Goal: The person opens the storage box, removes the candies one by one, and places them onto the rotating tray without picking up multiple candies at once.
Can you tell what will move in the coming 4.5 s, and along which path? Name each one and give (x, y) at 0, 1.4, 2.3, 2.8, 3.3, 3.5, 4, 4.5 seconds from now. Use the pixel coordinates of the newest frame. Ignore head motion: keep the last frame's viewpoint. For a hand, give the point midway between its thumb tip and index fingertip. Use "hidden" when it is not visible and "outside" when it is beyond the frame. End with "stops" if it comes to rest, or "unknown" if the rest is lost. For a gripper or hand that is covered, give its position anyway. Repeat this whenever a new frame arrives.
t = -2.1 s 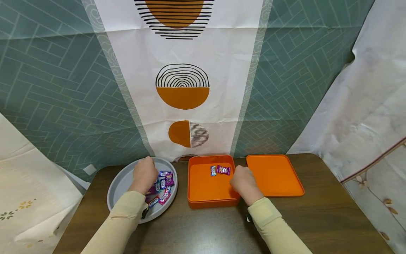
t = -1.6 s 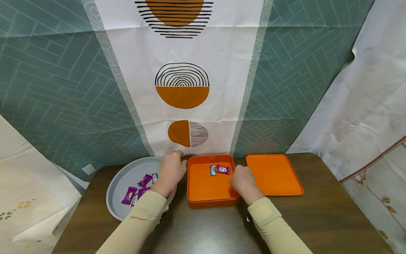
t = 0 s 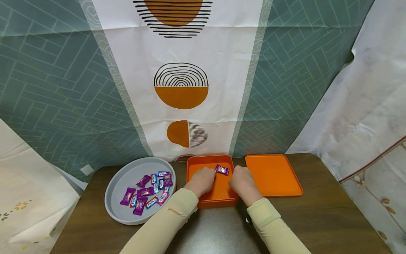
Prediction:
blue and white wrapped candy: hidden hidden (198, 167) (182, 154) (160, 156) (155, 161) (156, 165) (157, 166)
left hand: (210, 181) (201, 176) (196, 167) (181, 154) (157, 156) (151, 161) (152, 166) (153, 168)

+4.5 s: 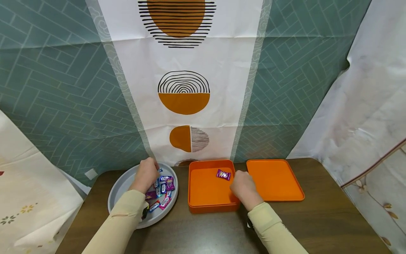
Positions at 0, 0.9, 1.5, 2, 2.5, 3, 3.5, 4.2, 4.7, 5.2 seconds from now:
purple wrapped candy: (223, 175) (223, 175) (223, 175) (223, 175) (228, 177) (223, 181) (217, 185) (208, 174) (173, 160) (154, 164)
left hand: (155, 172) (188, 157) (218, 167) (224, 176) (225, 183) (218, 185) (215, 186) (207, 179) (172, 162) (153, 168)

